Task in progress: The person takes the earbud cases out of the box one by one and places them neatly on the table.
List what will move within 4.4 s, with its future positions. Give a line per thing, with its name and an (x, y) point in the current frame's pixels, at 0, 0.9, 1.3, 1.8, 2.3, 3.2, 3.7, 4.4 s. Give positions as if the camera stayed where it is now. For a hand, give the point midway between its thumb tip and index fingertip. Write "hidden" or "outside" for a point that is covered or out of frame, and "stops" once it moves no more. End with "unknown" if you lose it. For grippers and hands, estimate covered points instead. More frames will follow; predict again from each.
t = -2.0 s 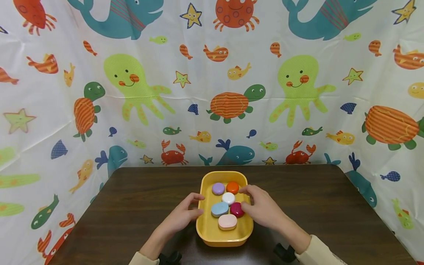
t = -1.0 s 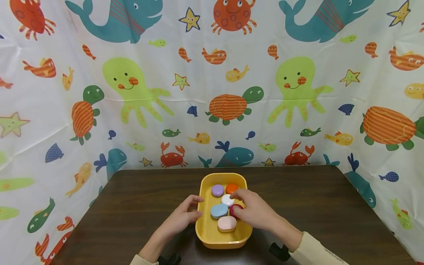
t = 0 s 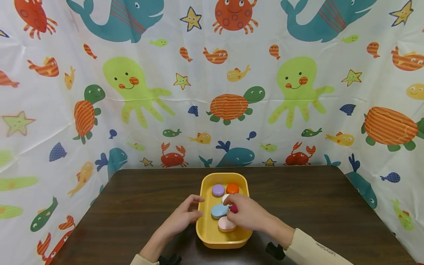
right hand: (213, 208) (207, 212) (205, 212) (204, 212) (203, 213) (201, 217) stops

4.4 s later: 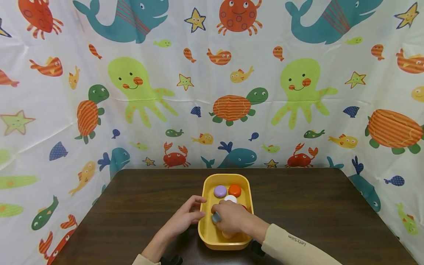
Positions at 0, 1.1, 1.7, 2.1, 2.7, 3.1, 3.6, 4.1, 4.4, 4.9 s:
light blue earbud case: (217, 217) (220, 212) (223, 210) (225, 211) (228, 216) (229, 223) (229, 213) (231, 210) (233, 208) (245, 198)
right hand: (202, 217) (202, 212) (204, 209) (206, 210) (209, 216) (209, 223) (210, 213) (212, 210) (214, 207) (225, 198)

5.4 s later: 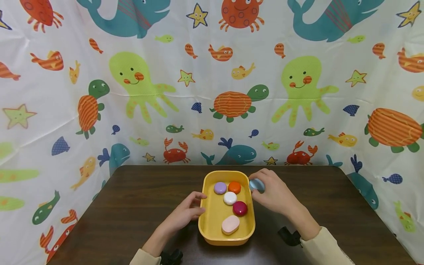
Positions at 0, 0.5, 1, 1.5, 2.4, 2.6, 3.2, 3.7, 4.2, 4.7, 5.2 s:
light blue earbud case: (257, 185) (261, 184) (259, 187) (258, 192) (258, 193) (262, 195) stops
right hand: (237, 185) (242, 184) (241, 187) (240, 192) (240, 193) (240, 188) (230, 194) (220, 210) (212, 217) (208, 222) (209, 225)

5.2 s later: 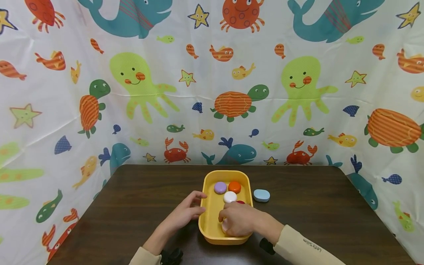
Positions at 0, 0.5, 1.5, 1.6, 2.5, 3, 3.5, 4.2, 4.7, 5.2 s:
pale pink earbud case: (227, 225) (227, 224) (228, 215) (228, 213) (234, 207) (241, 202) (249, 197) (258, 188) (264, 185) (269, 183)
right hand: (209, 224) (210, 224) (211, 216) (211, 214) (216, 207) (222, 202) (230, 197) (239, 188) (245, 184) (250, 182)

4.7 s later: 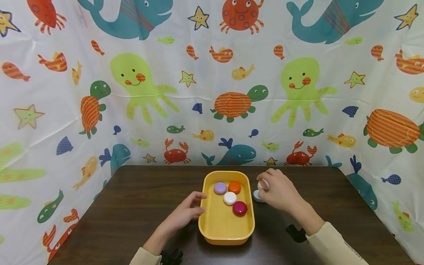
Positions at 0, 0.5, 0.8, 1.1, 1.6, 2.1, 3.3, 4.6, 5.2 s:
pale pink earbud case: (264, 185) (268, 183) (270, 183) (273, 184) (274, 187) (275, 190) (274, 196) stops
right hand: (245, 184) (250, 182) (252, 182) (255, 184) (256, 186) (257, 189) (256, 196) stops

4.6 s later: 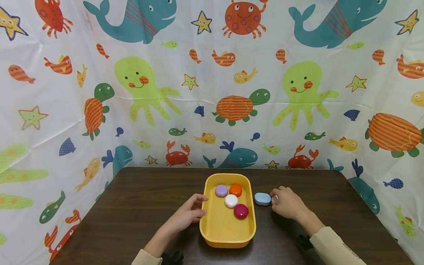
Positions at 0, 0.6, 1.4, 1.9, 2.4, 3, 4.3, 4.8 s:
right hand: (257, 199) (257, 196) (254, 199) (252, 198) (244, 198) (241, 198) (227, 202) (220, 203)

